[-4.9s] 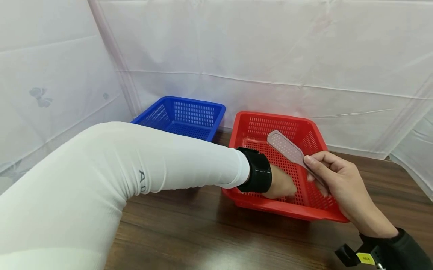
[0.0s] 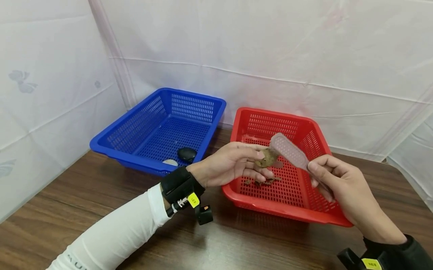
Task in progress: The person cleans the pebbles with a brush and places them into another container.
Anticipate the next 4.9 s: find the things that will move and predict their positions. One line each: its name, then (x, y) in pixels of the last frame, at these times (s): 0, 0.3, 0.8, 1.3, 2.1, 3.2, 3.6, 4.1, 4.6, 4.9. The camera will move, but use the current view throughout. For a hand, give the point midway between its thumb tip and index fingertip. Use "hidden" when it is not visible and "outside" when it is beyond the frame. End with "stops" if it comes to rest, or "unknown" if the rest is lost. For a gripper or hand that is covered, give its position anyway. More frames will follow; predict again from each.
translucent pink brush: hidden (300, 166) (303, 160) (305, 159) (305, 158) (300, 165) (301, 163) (306, 156) (305, 162) (304, 160)

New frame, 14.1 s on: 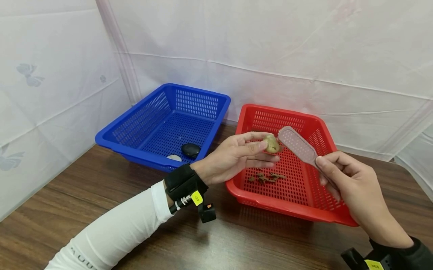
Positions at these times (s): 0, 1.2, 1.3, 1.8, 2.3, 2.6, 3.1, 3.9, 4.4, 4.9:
translucent pink brush: (309, 155) (307, 164) (308, 157) (308, 160) (308, 156) (302, 162) (309, 156) (308, 153) (304, 158) (314, 151)

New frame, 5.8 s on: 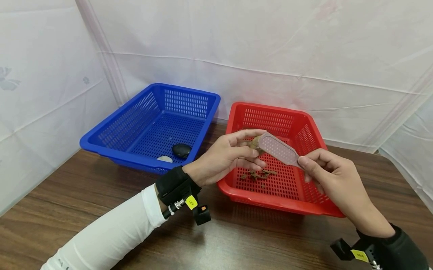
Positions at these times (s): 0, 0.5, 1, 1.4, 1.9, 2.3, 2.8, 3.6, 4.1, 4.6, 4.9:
translucent pink brush: (291, 157) (295, 153) (290, 158) (299, 151) (300, 150) (300, 150) (297, 154) (295, 154) (298, 149) (296, 154) (304, 147)
right hand: (295, 165) (300, 162) (297, 165) (302, 162) (303, 162) (303, 162) (301, 164) (300, 164) (302, 162) stops

